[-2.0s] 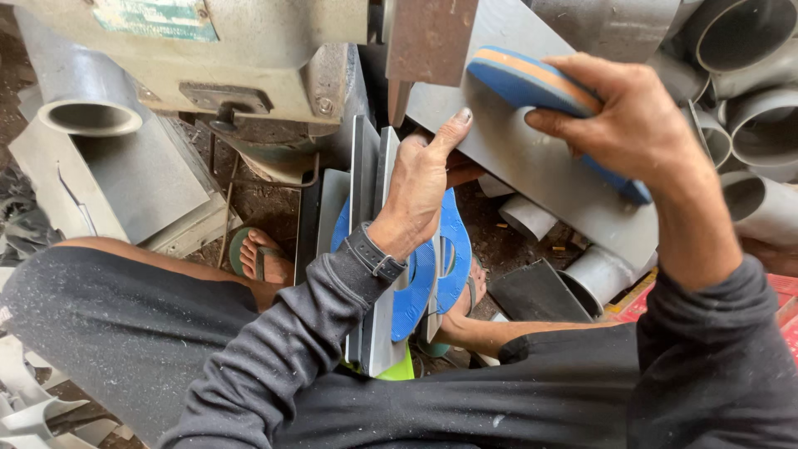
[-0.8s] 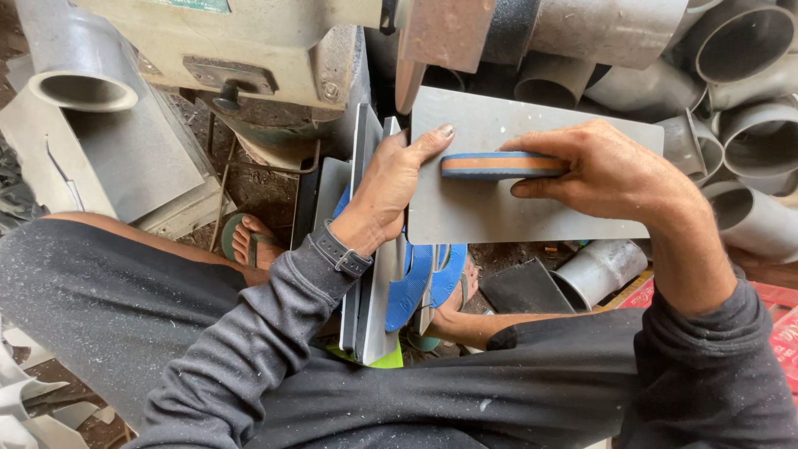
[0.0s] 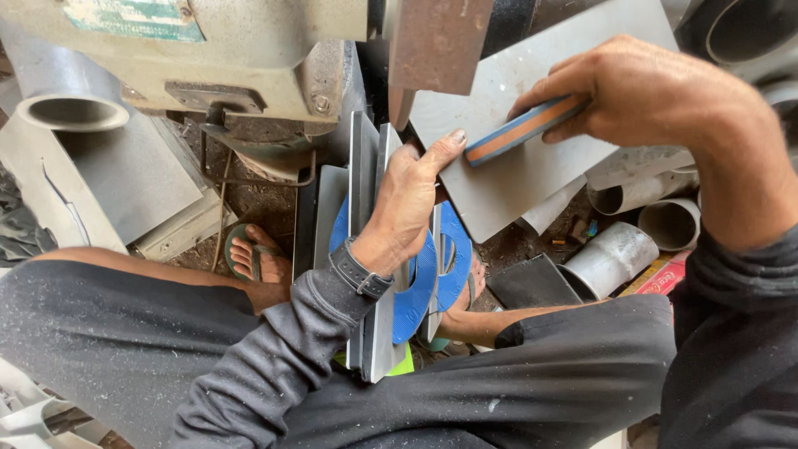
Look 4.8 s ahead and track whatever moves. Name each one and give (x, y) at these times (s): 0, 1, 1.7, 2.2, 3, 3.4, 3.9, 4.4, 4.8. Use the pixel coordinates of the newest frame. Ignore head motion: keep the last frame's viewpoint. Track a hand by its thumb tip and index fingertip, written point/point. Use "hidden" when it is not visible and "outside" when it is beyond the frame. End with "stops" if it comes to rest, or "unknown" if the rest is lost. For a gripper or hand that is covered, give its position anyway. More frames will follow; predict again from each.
grey plastering float with blue handle: (536, 118) (523, 86) (545, 224) (474, 221) (577, 215) (508, 235) (492, 249) (507, 269) (520, 282)
short light grey flanged pipe: (551, 206) (551, 206) (551, 206) (551, 206) (566, 214) (575, 220) (594, 206) (660, 224) (660, 224)
dirty grey flanged pipe: (636, 165) (636, 165) (636, 165) (636, 165) (636, 165) (636, 165) (636, 165) (636, 165) (732, 211)
left hand: (456, 137)/(473, 138) (492, 197)/(495, 172) (404, 272)/(368, 227) (402, 279)/(358, 221) (476, 288)/(452, 239) (488, 243)/(473, 221) (476, 239)/(462, 224) (492, 249)/(474, 232) (508, 258)/(491, 244)
right hand: (556, 136)/(524, 101) (623, 17)/outside (599, 173)/(550, 195) (511, 210)/(477, 215) (501, 223)/(494, 219) (554, 180)/(576, 164) (591, 147)/(592, 140) unknown

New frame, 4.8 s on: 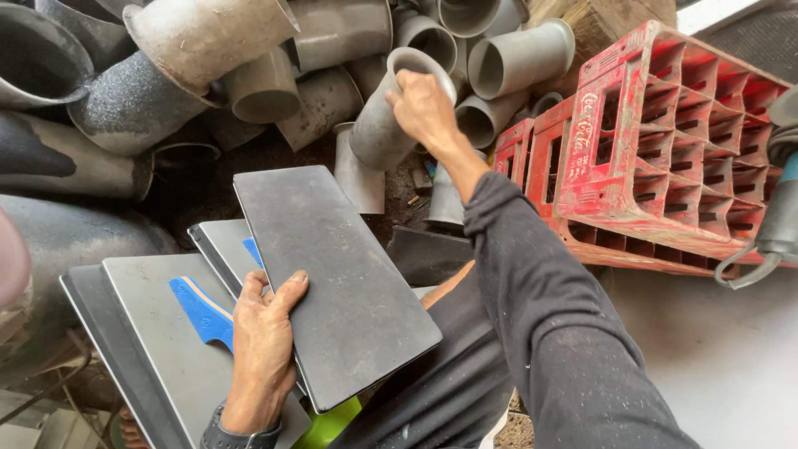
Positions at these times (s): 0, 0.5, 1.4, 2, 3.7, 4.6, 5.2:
grey plastering float with blue handle: (337, 281) (330, 288) (314, 293) (298, 205) (251, 181) (308, 184) (308, 184)
stained grey plastering float with blue handle: hidden hidden hidden (543, 282) (543, 282) (491, 280) (530, 333)
short light grey flanged pipe: (359, 175) (359, 175) (390, 111) hidden hidden hidden hidden
left hand: (300, 275)/(290, 269) (292, 282)/(282, 274) (286, 292)/(278, 278) (312, 221)/(270, 190) (392, 239)/(397, 206) (431, 212)/(433, 218) (544, 379)/(538, 288)
right hand: (390, 93)/(405, 92) (434, 62)/(458, 10) (428, 115)/(428, 111) (321, 188)/(338, 175) (356, 182)/(354, 155) (474, 264)/(498, 256) (589, 337)/(611, 319)

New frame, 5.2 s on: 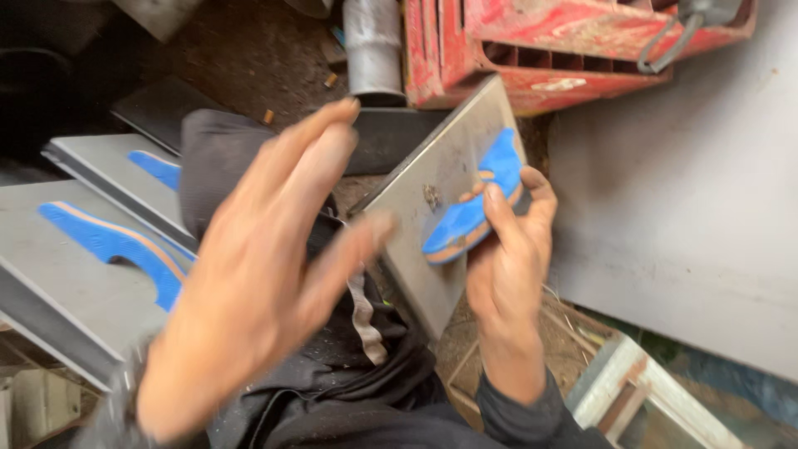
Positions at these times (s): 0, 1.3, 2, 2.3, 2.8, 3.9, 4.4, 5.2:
stained grey plastering float with blue handle: (446, 206) (51, 275) (60, 251) (40, 246) outside outside outside outside
left hand: (380, 231)/(343, 133) (188, 354)/(190, 311) (187, 335)/(195, 295) (165, 332)/(177, 290) (111, 321)/(132, 275) outside outside outside
right hand: (491, 191)/(520, 168) (52, 297)/outside (61, 275)/outside (43, 268)/outside outside outside outside outside

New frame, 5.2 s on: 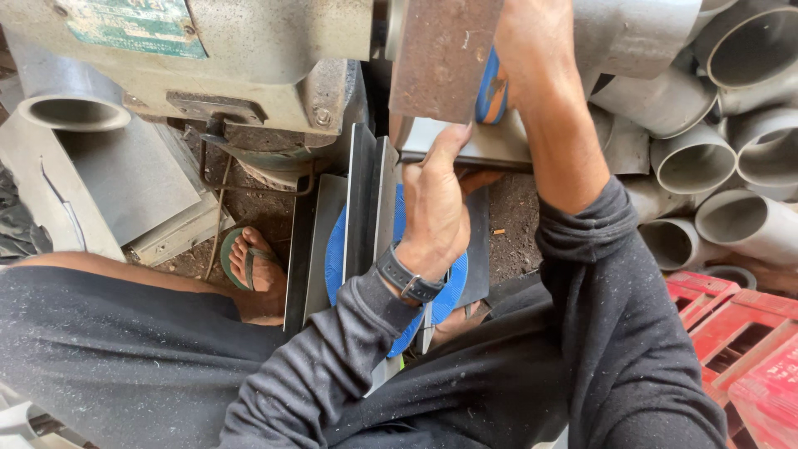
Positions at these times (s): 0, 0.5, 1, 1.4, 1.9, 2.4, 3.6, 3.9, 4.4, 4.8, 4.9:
stained grey plastering float with blue handle: (480, 94) (463, 132) (467, 235) (494, 252) (499, 325) (535, 241) (465, 238) (467, 220) (467, 181) (459, 136) (457, 125)
left hand: (458, 128)/(473, 117) (448, 243)/(464, 231) (446, 360)/(452, 320) (457, 395)/(442, 333) (435, 363)/(461, 324) (500, 419)/(497, 350) (447, 368)/(442, 325) (449, 353)/(446, 313) (449, 302)/(452, 277) (445, 241)/(463, 248) (445, 234)/(463, 243)
right hand: outside (469, 124)/(460, 83) (472, 246)/(473, 171) (512, 262)/(520, 211) (561, 282)/(581, 248) (551, 227)/(603, 168) (471, 226)/(500, 148) (475, 207)/(500, 129) (479, 153)/(486, 82) (461, 89)/(465, 49) (456, 75)/(465, 46)

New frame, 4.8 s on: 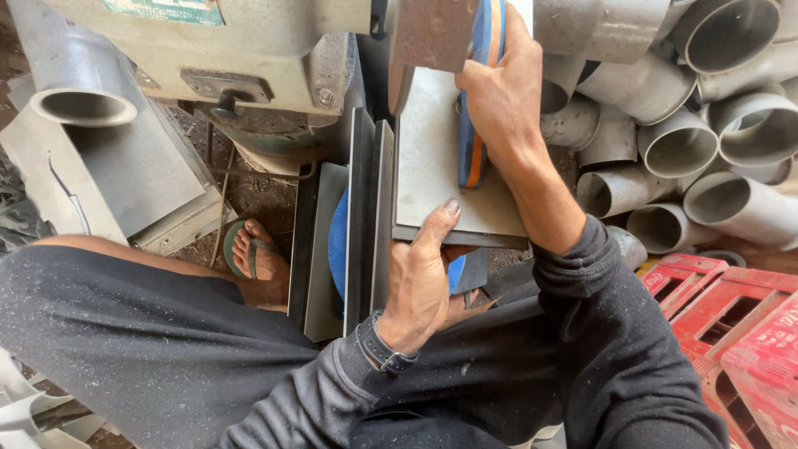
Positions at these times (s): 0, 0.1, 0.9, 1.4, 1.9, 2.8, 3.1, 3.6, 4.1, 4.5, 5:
stained grey plastering float with blue handle: (461, 106) (459, 96) (471, 75) (490, 82) (496, 75) (472, 175) (477, 218) (504, 246) (498, 244) (514, 256) (524, 179)
left hand: (450, 208)/(467, 218) (451, 202)/(468, 215) (451, 114)/(457, 110) (454, 89)/(447, 74) (457, 79)/(448, 62) (454, 281)/(453, 254) (469, 347)/(461, 313) (536, 352)/(519, 302) (523, 341)/(506, 296) (437, 257)/(459, 235) (469, 200)/(477, 180)
right hand: (462, 61)/(466, 22) (457, 47)/(465, 19) outside unknown

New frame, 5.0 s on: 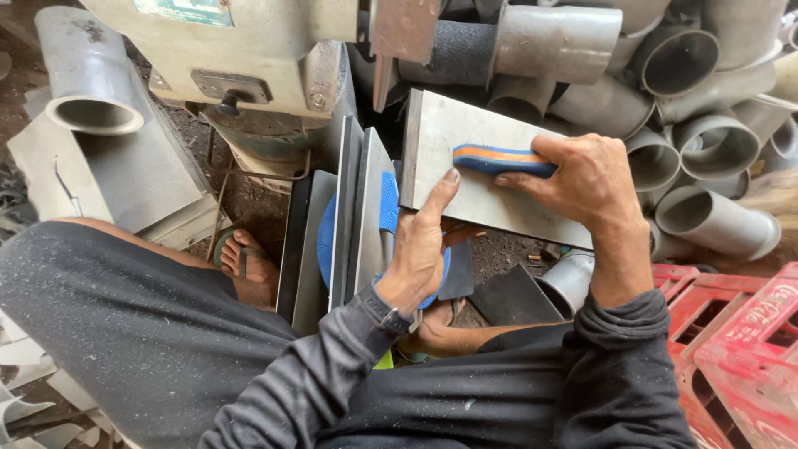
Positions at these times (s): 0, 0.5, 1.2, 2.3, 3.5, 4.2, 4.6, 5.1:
stained grey plastering float with blue handle: (505, 168) (499, 140) (491, 112) (486, 126) (496, 97) (493, 96) (487, 115) (483, 131)
left hand: (455, 181)/(464, 171) (440, 158)/(449, 154) (437, 120)/(446, 116) (433, 135)/(442, 132) (448, 95)/(450, 93) (443, 99)/(447, 97) (438, 119)/(443, 113) (430, 142)/(437, 138)
right hand: (499, 179)/(552, 169) (483, 150)/(538, 136) (487, 118)/(537, 105) (484, 131)/(533, 120) (493, 94)/(546, 85) (489, 93)/(539, 79) (487, 118)/(538, 107) (477, 136)/(530, 125)

